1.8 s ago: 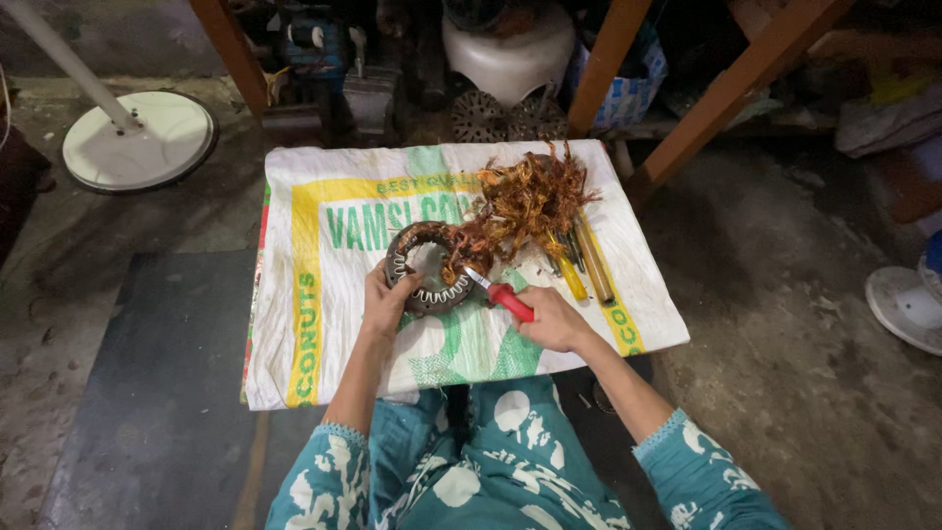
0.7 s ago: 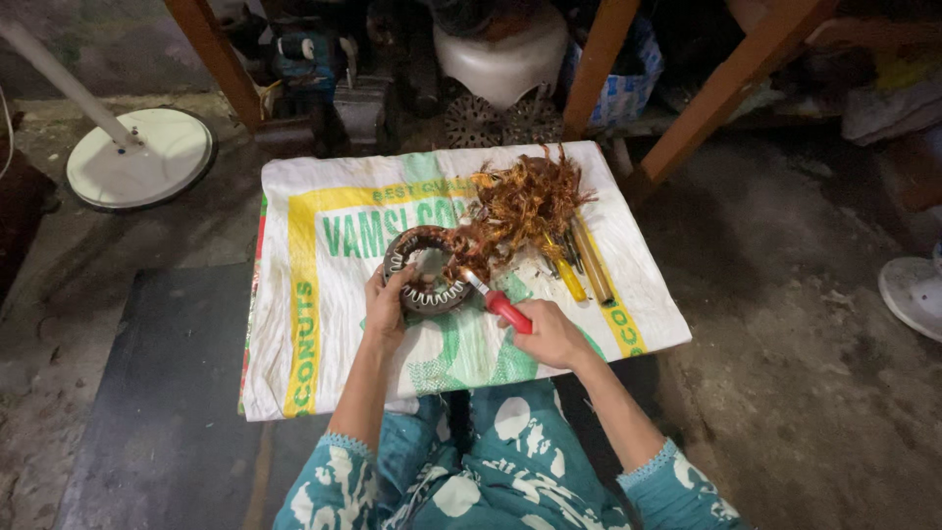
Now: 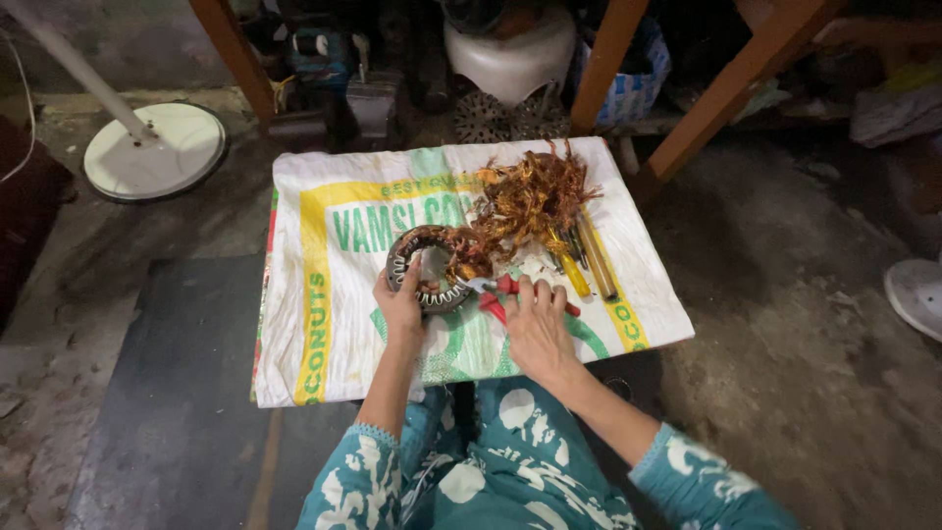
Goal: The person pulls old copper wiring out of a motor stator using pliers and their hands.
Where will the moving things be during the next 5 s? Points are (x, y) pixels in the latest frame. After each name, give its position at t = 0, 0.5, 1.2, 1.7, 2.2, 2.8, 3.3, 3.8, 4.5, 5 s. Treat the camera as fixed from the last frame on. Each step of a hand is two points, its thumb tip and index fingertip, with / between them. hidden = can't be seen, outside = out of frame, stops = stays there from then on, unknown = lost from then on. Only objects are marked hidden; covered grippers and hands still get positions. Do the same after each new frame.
ring-shaped motor stator: (431, 269) (428, 268) (426, 265) (436, 255) (433, 258) (435, 253) (448, 256) (453, 264) (460, 239) (461, 235)
red-handled pliers: (506, 297) (503, 299) (500, 298) (504, 294) (506, 306) (507, 304) (511, 325) (526, 322) (520, 293) (517, 272)
left hand: (416, 261)/(410, 260) (418, 265)/(409, 256) (417, 261)/(413, 253) (407, 239)/(412, 247) (412, 251)/(413, 256) (432, 245)/(423, 250) (423, 232)/(431, 247) (429, 227)/(435, 249) (448, 200)/(440, 231) (448, 199)/(436, 225)
right hand: (518, 320)/(516, 298) (519, 327)/(513, 307) (515, 326)/(522, 322) (516, 325)/(516, 325) (524, 338)/(514, 335) (517, 333)/(518, 307) (537, 348)/(532, 336) (554, 358)/(528, 335) (544, 322)/(534, 303) (529, 292)/(535, 279)

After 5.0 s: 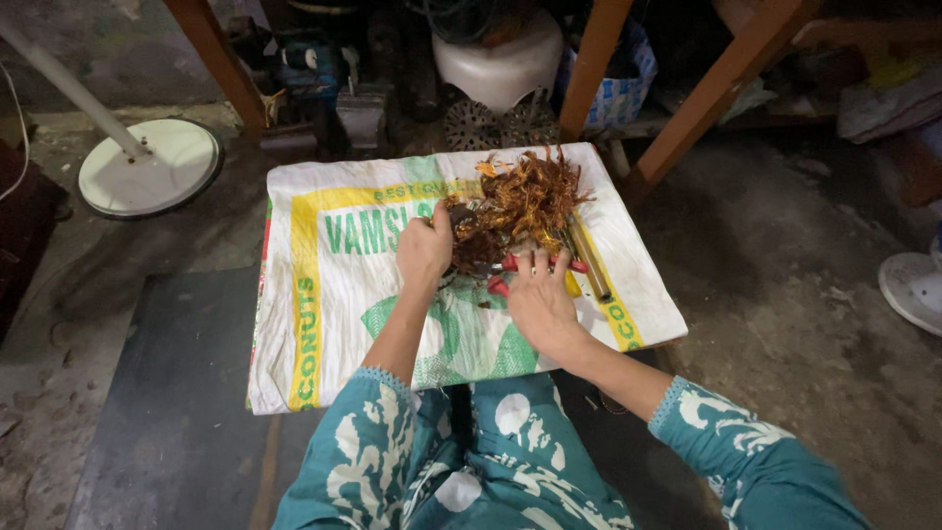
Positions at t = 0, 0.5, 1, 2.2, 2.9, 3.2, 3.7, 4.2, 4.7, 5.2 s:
ring-shaped motor stator: (455, 240) (453, 239) (452, 241) (456, 242) (453, 242) (454, 239) (453, 242) (445, 239) (434, 242) (443, 241)
red-handled pliers: (512, 275) (504, 271) (498, 296) (500, 279) (502, 256) (480, 265) (488, 282) (489, 282) (514, 279) (538, 290)
left hand: (440, 204)/(430, 230) (458, 206)/(434, 238) (460, 215)/(431, 247) (461, 206)/(428, 229) (462, 211)/(440, 245) (468, 217)/(440, 249) (465, 215)/(437, 242) (449, 213)/(451, 213) (417, 208)/(421, 217) (443, 206)/(433, 234)
right hand: (525, 295)/(530, 282) (508, 291)/(518, 276) (515, 325)/(517, 315) (504, 310)/(514, 291) (486, 287)/(489, 267) (500, 290)/(497, 279) (505, 305)/(504, 296) (502, 305)/(493, 293) (518, 304)/(517, 297) (530, 315)/(518, 299)

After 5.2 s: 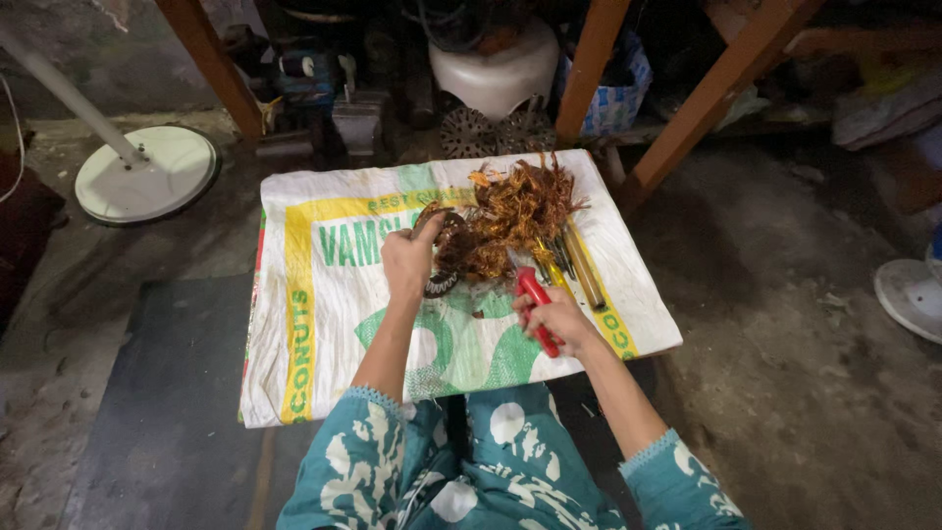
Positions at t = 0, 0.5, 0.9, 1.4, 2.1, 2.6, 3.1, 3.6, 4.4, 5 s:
red-handled pliers: (534, 299) (527, 283) (493, 287) (497, 268) (481, 280) (516, 282) (529, 288) (497, 275) (495, 269) (491, 300)
left hand: (438, 217)/(428, 245) (446, 221)/(427, 248) (455, 225)/(434, 250) (458, 223)/(436, 253) (454, 226)/(437, 250) (421, 219)/(417, 240) (433, 218)/(422, 248) (448, 223)/(432, 252) (462, 228)/(440, 255) (455, 231)/(440, 250)
right hand: (527, 323)/(514, 307) (542, 326)/(549, 298) (489, 306)/(497, 291) (481, 297)/(487, 283) (506, 308)/(504, 298) (523, 317)/(524, 316) (536, 321)/(535, 313) (492, 296)/(501, 284) (467, 291)/(475, 274) (512, 321)/(508, 322)

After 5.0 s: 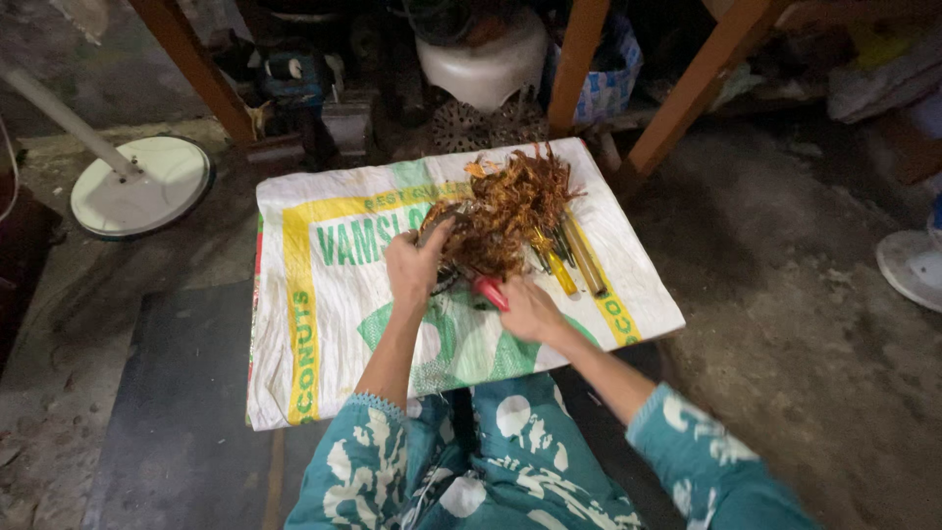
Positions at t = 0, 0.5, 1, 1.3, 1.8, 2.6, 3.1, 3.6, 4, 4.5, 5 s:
ring-shaped motor stator: (440, 247) (444, 248) (441, 245) (437, 247) (435, 248) (416, 261) stops
red-handled pliers: (490, 290) (465, 285) (558, 291) (529, 258) (531, 298) (511, 300) stops
tangle of copper wire: (517, 202) (517, 202) (517, 202) (517, 202) (517, 202) (517, 202) (502, 186) (505, 192) (510, 199) (505, 194) (509, 190)
left hand: (450, 222)/(437, 243) (457, 226)/(434, 251) (450, 219)/(431, 251) (435, 211)/(420, 243) (430, 212)/(421, 242) (378, 246)/(386, 234) (382, 253)/(395, 244) (381, 261)/(389, 244) (377, 260)/(386, 245) (378, 259)/(387, 245) (383, 258)/(394, 243)
right hand: (512, 310)/(509, 312) (482, 304)/(485, 296) (559, 322)/(557, 318) (537, 278)/(540, 283) (557, 327)/(558, 318) (454, 276)/(479, 267) (455, 250)/(466, 266) (495, 247)/(492, 253) (515, 237)/(507, 237) (491, 255)/(486, 252) (444, 244)/(462, 241)

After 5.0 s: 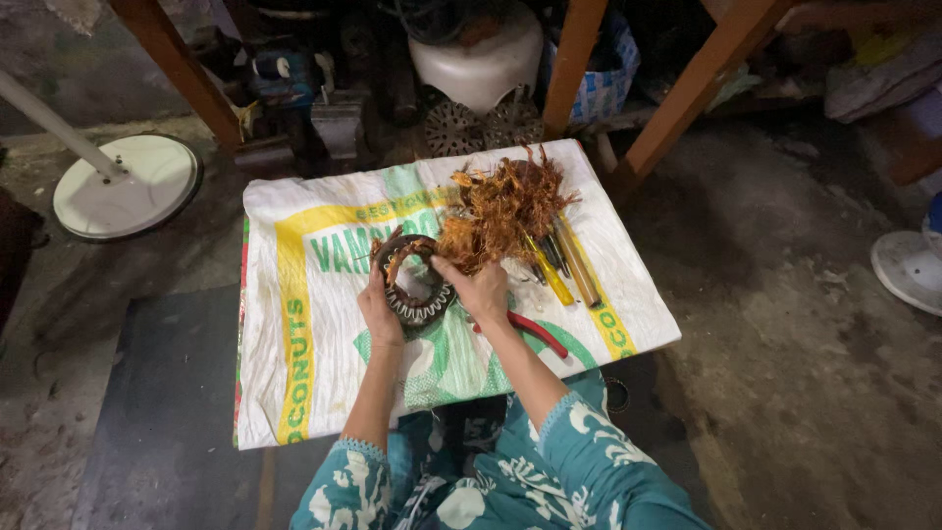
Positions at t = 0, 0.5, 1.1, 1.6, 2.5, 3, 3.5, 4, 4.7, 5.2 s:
left hand: (376, 276)/(388, 260) (376, 276)/(390, 257) (373, 276)/(388, 265) (372, 280)/(381, 263) (383, 282)/(393, 269) (420, 302)/(415, 282) (395, 286)/(391, 259) (406, 248)/(411, 247) (397, 246)/(391, 254) (425, 287)/(407, 284)
right hand: (438, 263)/(457, 259) (490, 248)/(483, 251) (528, 247)/(516, 260) (531, 249)/(519, 244) (479, 271)/(503, 226) (485, 274)/(507, 231) (498, 277)/(511, 228) (506, 284)/(506, 234) (500, 300)/(511, 267) (487, 352)/(513, 324)

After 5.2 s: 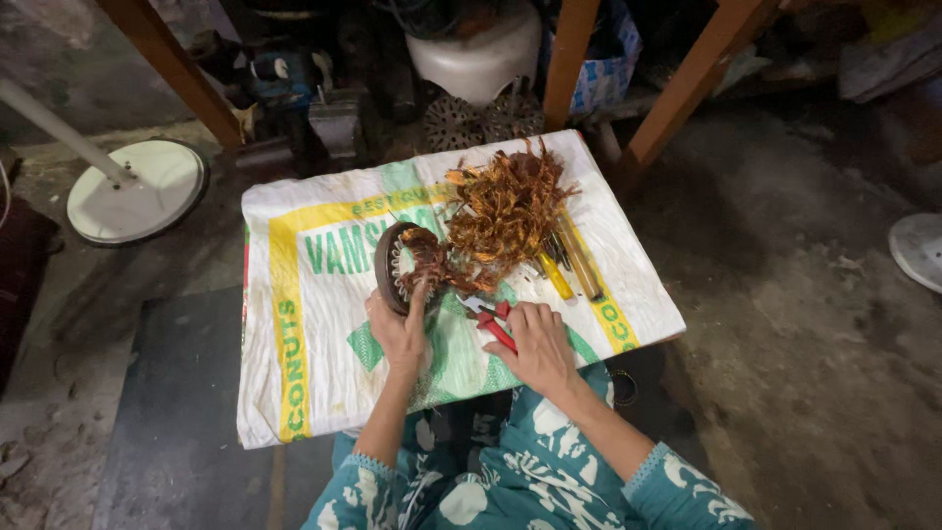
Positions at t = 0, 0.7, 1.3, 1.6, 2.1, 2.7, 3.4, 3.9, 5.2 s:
ring-shaped motor stator: (408, 268) (403, 268) (402, 265) (404, 268) (400, 264) (415, 266) (425, 269) (430, 272) (432, 265)
red-handled pliers: (500, 322) (500, 323) (505, 322) (497, 297) (496, 297) (497, 305) (502, 301) (498, 302) (484, 319)
left hand: (423, 285)/(405, 282) (415, 283)/(395, 276) (413, 281)/(399, 280) (414, 288)/(401, 283) (402, 290)/(374, 280) (409, 299)/(385, 277) (414, 302)/(393, 279) (422, 305)/(402, 279) (452, 232)/(425, 247)
right hand: (487, 349)/(512, 320) (488, 340)/(511, 329) (492, 333)/(504, 321) (479, 311)/(486, 287) (490, 319)/(489, 289) (508, 330)/(503, 303) (517, 327)/(512, 304) (497, 317)/(502, 298) (504, 337)/(505, 333)

